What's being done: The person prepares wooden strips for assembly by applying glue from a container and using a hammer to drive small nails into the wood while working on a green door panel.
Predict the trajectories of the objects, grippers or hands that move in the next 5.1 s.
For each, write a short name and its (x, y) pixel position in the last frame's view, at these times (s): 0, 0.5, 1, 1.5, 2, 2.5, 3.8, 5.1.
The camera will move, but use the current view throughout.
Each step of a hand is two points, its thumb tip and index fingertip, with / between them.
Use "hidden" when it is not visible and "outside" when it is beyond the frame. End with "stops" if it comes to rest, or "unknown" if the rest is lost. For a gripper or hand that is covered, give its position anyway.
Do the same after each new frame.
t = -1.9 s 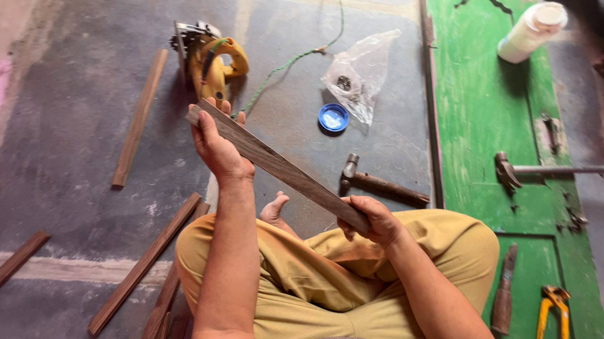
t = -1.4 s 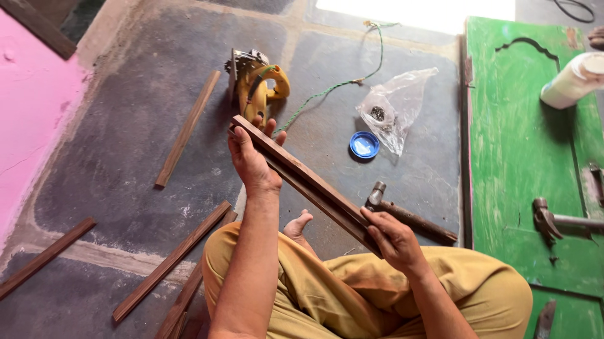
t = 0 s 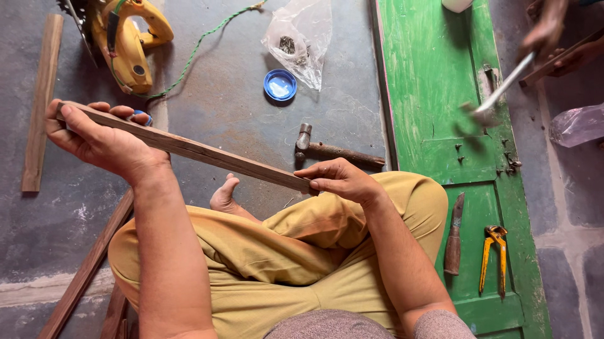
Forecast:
brown wooden strip: (189, 148) (201, 130) (245, 133) (252, 132) (252, 134) (258, 144) (255, 139) (260, 92)
brown wooden strip: (187, 153) (202, 136) (245, 141) (247, 141) hidden hidden hidden (271, 126)
white plastic glue container: (457, 4) (457, 4) (457, 4) (457, 4) outside (467, 3) outside outside
left hand: (60, 111)/(63, 101) (75, 104)/(78, 98) (191, 133)/(177, 137) (212, 148)/(201, 128) (213, 144)/(210, 133) (212, 142)/(213, 143) (224, 157)/(218, 148) (230, 129)/(236, 142)
right hand: (311, 185)/(297, 174) (316, 167)/(305, 152) (318, 120)/(311, 115) (324, 120)/(321, 97) (449, 9)/outside (471, 13)/outside (424, 171)/(453, 150) (442, 157)/(439, 152)

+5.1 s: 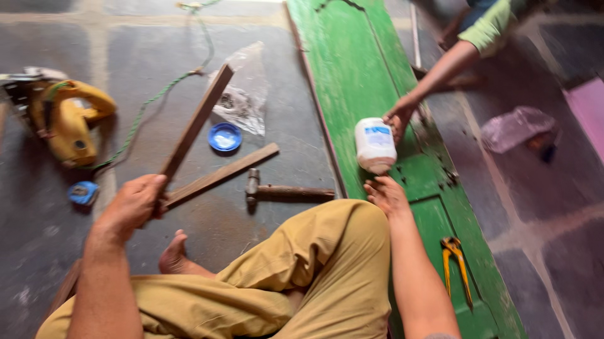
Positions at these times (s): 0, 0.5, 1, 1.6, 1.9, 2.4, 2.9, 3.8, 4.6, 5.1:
brown wooden strip: (187, 141) (242, 182) (255, 183) (243, 182) (237, 181) (225, 171) (216, 164) (216, 161) (203, 167) (203, 164)
left hand: (158, 181)/(167, 194) (211, 209)/(232, 215) (223, 206)/(241, 220) (218, 204)/(235, 218) (213, 204)/(232, 216) (208, 201)/(221, 215) (199, 202)/(217, 212) (196, 200)/(221, 200) (179, 212)/(200, 205) (179, 213)/(201, 208)
right hand: (378, 177)/(375, 173) (442, 151)/(390, 145) (365, 104)/(311, 97) (286, 168)/(268, 141) (225, 235)/(234, 176) (189, 323)/(194, 244) (197, 297)/(193, 244) (329, 158)/(350, 136) (377, 144)/(396, 120) (382, 142)/(379, 139)

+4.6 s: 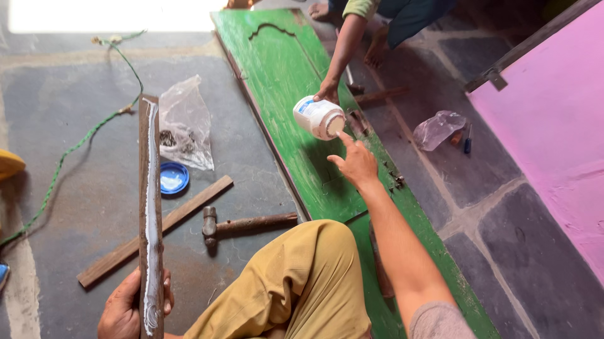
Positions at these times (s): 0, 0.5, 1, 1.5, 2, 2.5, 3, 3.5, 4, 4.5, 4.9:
brown wooden strip: (151, 218) (150, 215) (152, 216) (185, 212) (198, 218) (177, 212) (167, 204) (153, 203) (185, 211) (197, 213) (199, 211)
left hand: (131, 276)/(155, 261) (130, 278)/(157, 263) (130, 280)/(158, 262) (160, 261)/(186, 260) (171, 264)/(197, 268) (168, 267)/(186, 270) (159, 260)/(180, 258) (145, 259)/(170, 262) (163, 258)/(186, 265) (173, 260)/(195, 273) (172, 257)/(195, 265)
right hand: (330, 156)/(343, 131) (334, 151)/(331, 149) (335, 140)/(331, 139) (391, 117)/(336, 117) (272, 113)/(229, 107) (217, 243)/(178, 205) (221, 305)/(165, 260) outside/(160, 317) (189, 239)/(188, 168) (209, 225)/(200, 169) (228, 139)/(224, 84)

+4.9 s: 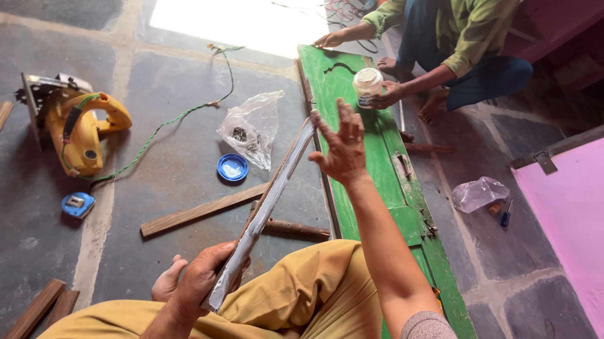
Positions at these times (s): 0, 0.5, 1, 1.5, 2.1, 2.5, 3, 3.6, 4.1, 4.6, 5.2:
brown wooden strip: (262, 211) (262, 217) (258, 215) (262, 214) (259, 212) (260, 207) (254, 202) (251, 195) (243, 188) (267, 206) (262, 206)
left hand: (229, 245)/(246, 258) (229, 246)/(247, 257) (228, 240)/(244, 254) (232, 243)/(246, 260) (232, 242)/(246, 259) (232, 239)/(248, 255) (225, 240)/(239, 255) (227, 237)/(243, 245) (227, 240)/(240, 240) (240, 250)/(255, 250) (224, 242)/(246, 252)
right hand: (307, 157)/(315, 113) (317, 156)/(312, 124) (312, 184)/(299, 150) (304, 192)/(296, 151) (266, 276)/(251, 220) (261, 259)/(249, 199) (259, 310)/(242, 242) outside/(209, 301) outside/(226, 276) (280, 255)/(271, 203) (290, 220)/(302, 168)

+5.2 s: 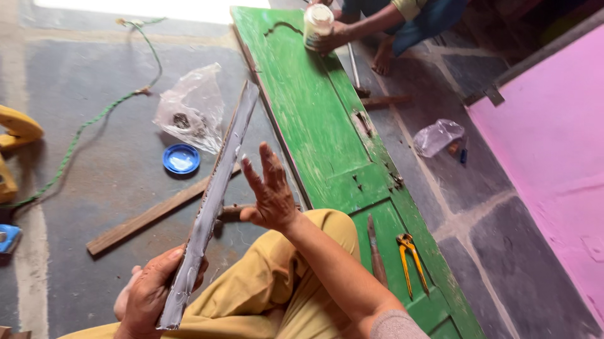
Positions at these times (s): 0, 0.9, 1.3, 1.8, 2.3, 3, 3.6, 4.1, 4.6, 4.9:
brown wooden strip: (210, 203) (164, 196) (166, 220) (160, 223) (162, 225) (156, 226) (160, 225) (159, 235) (150, 235) (144, 235)
brown wooden strip: (162, 209) (162, 209) (166, 223) (158, 226) (161, 228) (158, 233) (161, 230) (160, 241) (152, 240) (146, 241)
left hand: (172, 251)/(199, 255) (115, 246)/(111, 225) (123, 254)/(119, 231) (119, 257)/(104, 252) (118, 260)/(106, 255) (90, 250)/(53, 272) (84, 264)/(59, 283) (90, 271)/(41, 287) (74, 284)/(69, 279) (63, 287)/(60, 278)
right hand: (238, 214)/(243, 155) (237, 167)/(234, 132) (228, 185)/(203, 166) (226, 188)/(203, 172) (229, 184)/(206, 173) (237, 179)/(243, 162) (228, 184)/(234, 164) (229, 184)/(234, 160) (231, 185)/(215, 178) (228, 189)/(212, 180)

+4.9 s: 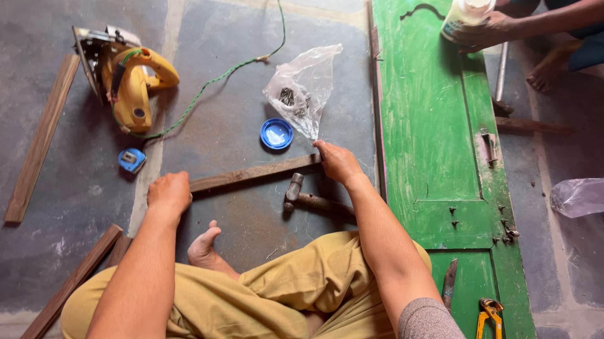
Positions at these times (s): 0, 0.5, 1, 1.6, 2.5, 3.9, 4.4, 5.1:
wooden-handled hammer: (319, 202) (319, 202) (319, 202) (319, 202) (319, 202) (328, 197) (315, 206) (349, 191)
left hand: (182, 193)/(182, 185) (183, 194)/(179, 183) (182, 191)/(180, 183) (179, 192)/(177, 183) (219, 167)/(202, 144) (285, 96)/(282, 99) (265, 120)/(266, 120) (272, 170)/(271, 162)
right hand: (327, 157)/(315, 143) (325, 159)/(310, 141) (325, 156)/(308, 140) (322, 156)/(305, 137) (331, 179)/(337, 145) (325, 206)/(329, 189) (318, 210)/(317, 201) (342, 199)/(345, 182)

